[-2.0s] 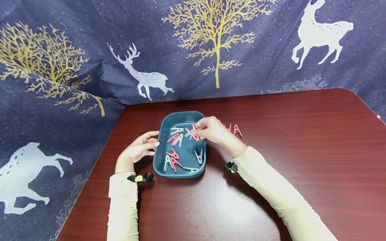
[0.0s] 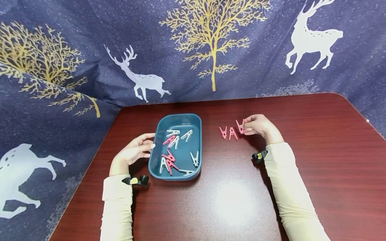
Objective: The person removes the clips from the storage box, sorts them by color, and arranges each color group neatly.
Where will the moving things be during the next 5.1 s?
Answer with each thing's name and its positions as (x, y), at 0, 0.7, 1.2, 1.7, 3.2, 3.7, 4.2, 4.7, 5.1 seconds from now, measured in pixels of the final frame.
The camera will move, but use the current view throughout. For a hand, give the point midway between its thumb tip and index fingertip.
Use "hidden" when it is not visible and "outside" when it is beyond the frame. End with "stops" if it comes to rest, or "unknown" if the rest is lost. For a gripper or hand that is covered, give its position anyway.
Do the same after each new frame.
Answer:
right hand: (241, 126) (242, 130) (242, 131) (244, 131) (210, 122) (185, 135) (168, 145) (167, 156) (169, 164)

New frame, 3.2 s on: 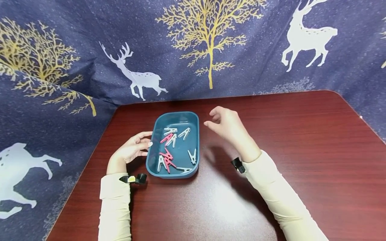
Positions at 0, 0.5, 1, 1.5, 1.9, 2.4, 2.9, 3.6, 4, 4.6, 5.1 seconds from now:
right hand: (207, 120) (183, 133) (165, 143) (165, 154) (167, 162) (165, 162) (168, 160) (174, 160) (175, 159) (171, 165) (171, 165)

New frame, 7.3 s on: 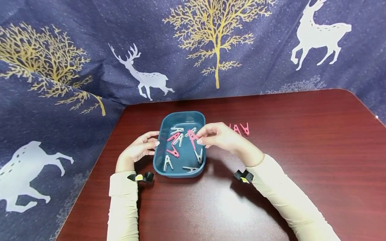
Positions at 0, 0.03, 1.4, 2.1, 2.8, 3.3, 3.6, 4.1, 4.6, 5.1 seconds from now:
pink clothespin: (193, 139) (194, 138) (248, 119) (257, 125) (256, 129) stops
right hand: (196, 141) (197, 140) (250, 123) (259, 127) (258, 131) (258, 131) (260, 128) (260, 121) (254, 115) (235, 119)

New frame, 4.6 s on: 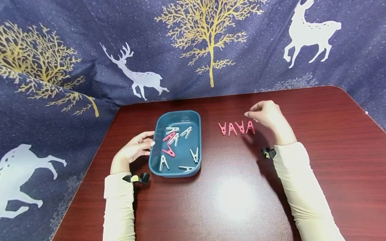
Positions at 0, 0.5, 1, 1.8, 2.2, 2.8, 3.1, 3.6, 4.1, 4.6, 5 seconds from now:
right hand: (248, 113) (229, 118) (207, 132) (176, 148) (168, 159) (164, 165) (159, 164) (161, 164) (161, 166) (158, 163) (157, 159)

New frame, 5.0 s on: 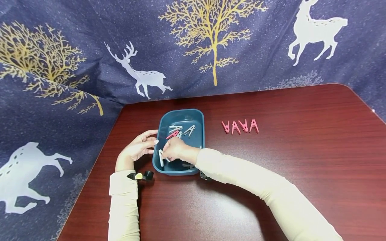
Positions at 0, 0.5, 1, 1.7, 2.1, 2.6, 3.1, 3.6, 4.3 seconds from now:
white clothespin: (162, 157) (163, 155) (168, 150) (184, 143) (196, 141) (213, 142) (224, 143) (228, 145) (228, 148)
right hand: (160, 157) (161, 155) (167, 149) (185, 141) (197, 139) (216, 141) (225, 143) (228, 144) (229, 148)

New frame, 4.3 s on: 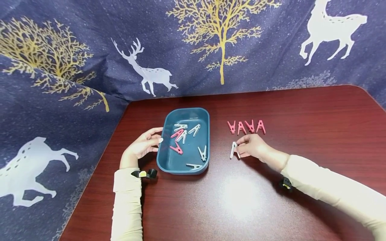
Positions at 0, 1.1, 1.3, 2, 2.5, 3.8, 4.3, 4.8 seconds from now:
right hand: (235, 149) (235, 150) (235, 146) (219, 135) (199, 138) (192, 149) stops

